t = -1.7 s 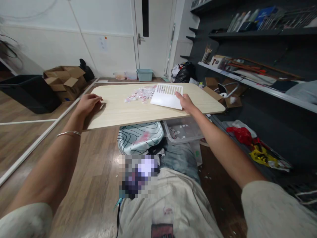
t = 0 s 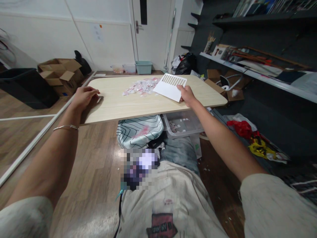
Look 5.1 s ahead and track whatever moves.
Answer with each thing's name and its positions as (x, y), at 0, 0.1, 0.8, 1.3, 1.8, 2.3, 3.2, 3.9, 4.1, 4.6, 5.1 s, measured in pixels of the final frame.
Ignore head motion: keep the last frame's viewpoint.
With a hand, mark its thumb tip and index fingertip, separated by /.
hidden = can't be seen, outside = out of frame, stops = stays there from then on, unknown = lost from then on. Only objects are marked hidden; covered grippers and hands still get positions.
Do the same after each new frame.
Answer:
right hand: (172, 82)/(176, 89) (172, 81)/(177, 88) (170, 83)/(176, 88) (173, 86)/(179, 89) (169, 89)/(175, 91) (170, 92)/(176, 89) (167, 93)/(173, 89) (167, 93)/(173, 89) (166, 93)/(173, 89) (167, 92)/(174, 89) (170, 91)/(174, 89)

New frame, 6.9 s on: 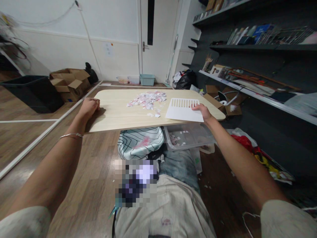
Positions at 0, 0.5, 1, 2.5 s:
white slotted plastic scraper: (185, 110) (181, 111) (190, 104) (184, 107)
right hand: (190, 108)/(191, 107) (188, 109)/(190, 107) (194, 103)/(197, 103) (188, 101)/(193, 106)

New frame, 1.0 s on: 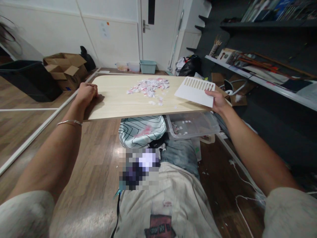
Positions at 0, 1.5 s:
white slotted plastic scraper: (196, 91) (188, 95)
right hand: (200, 90)/(203, 90) (194, 88)/(198, 94)

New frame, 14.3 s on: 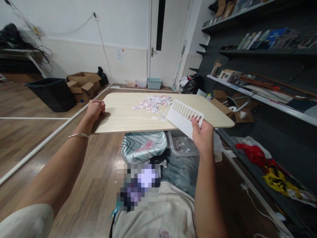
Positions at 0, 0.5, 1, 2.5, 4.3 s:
white slotted plastic scraper: (185, 118) (181, 121) (198, 121) (177, 120) (178, 124)
right hand: (191, 116)/(187, 118) (187, 117)/(183, 121) (202, 118)/(198, 121) (181, 118)/(177, 121) (183, 120)/(181, 124)

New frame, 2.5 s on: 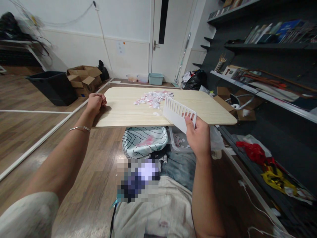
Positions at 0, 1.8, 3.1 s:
white slotted plastic scraper: (179, 115) (180, 119) (200, 118)
right hand: (183, 113)/(178, 116) (185, 115)/(182, 120) (207, 116)/(203, 119)

